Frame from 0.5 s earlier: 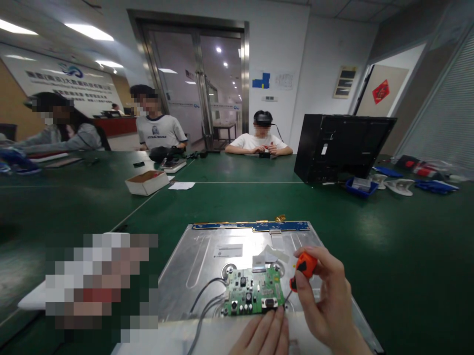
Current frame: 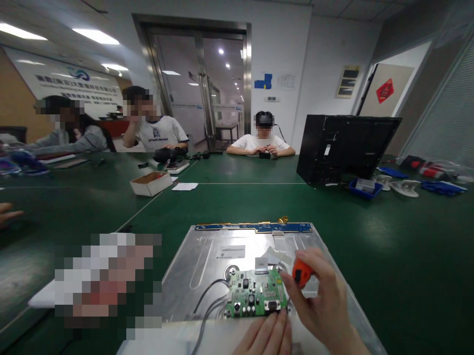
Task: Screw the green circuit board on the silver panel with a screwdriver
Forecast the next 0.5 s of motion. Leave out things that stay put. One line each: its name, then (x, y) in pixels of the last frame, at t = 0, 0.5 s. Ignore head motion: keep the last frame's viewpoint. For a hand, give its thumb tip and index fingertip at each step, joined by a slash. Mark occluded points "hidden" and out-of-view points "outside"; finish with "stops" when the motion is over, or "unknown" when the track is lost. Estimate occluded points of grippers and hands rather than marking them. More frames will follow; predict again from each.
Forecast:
right hand: (290, 274)/(294, 259) (298, 271)/(295, 250)

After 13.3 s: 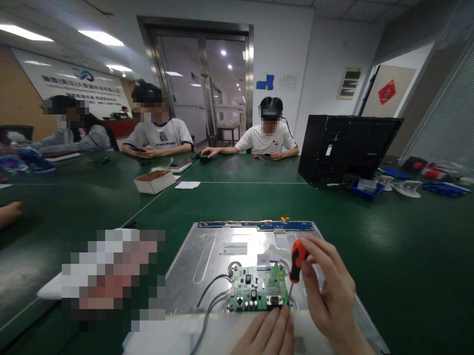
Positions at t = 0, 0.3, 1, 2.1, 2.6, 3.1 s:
orange and black screwdriver: (296, 267) (303, 270) (307, 270) (298, 269) (299, 269) (306, 270)
right hand: (309, 265)/(299, 244) (296, 266)/(308, 250) (299, 265)/(312, 251) (306, 268)/(301, 246) (306, 265)/(303, 248) (300, 266)/(310, 250)

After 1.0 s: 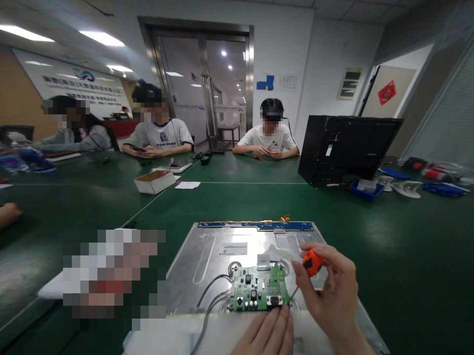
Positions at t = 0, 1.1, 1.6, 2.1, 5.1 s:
right hand: (299, 265)/(312, 251) (305, 268)/(301, 247) (306, 266)/(302, 249) (300, 266)/(310, 250) (306, 269)/(302, 245)

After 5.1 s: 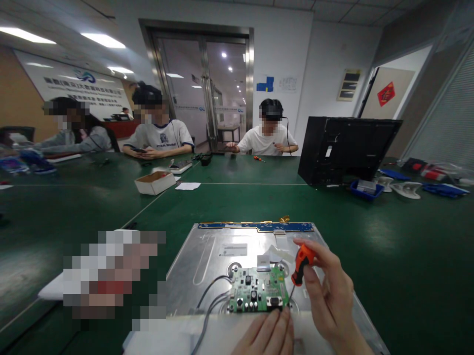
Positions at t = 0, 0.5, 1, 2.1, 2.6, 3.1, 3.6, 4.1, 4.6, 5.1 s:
right hand: (306, 270)/(302, 246) (303, 268)/(302, 244) (298, 265)/(307, 249) (307, 271)/(303, 247) (297, 266)/(298, 248) (303, 268)/(301, 241) (303, 268)/(302, 240) (304, 266)/(303, 244) (298, 265)/(301, 242) (296, 266)/(302, 246)

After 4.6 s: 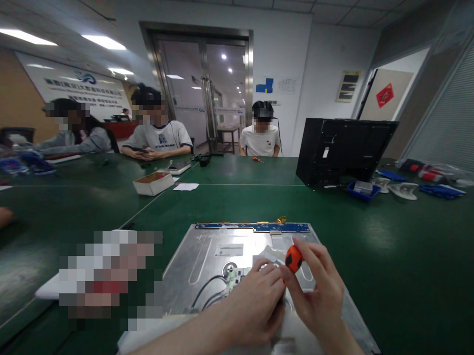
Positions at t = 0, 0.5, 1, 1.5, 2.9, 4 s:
right hand: (290, 265)/(292, 242) (287, 265)/(293, 246) (293, 268)/(293, 239) (293, 269)/(290, 239) (295, 272)/(294, 242) (297, 271)/(295, 241)

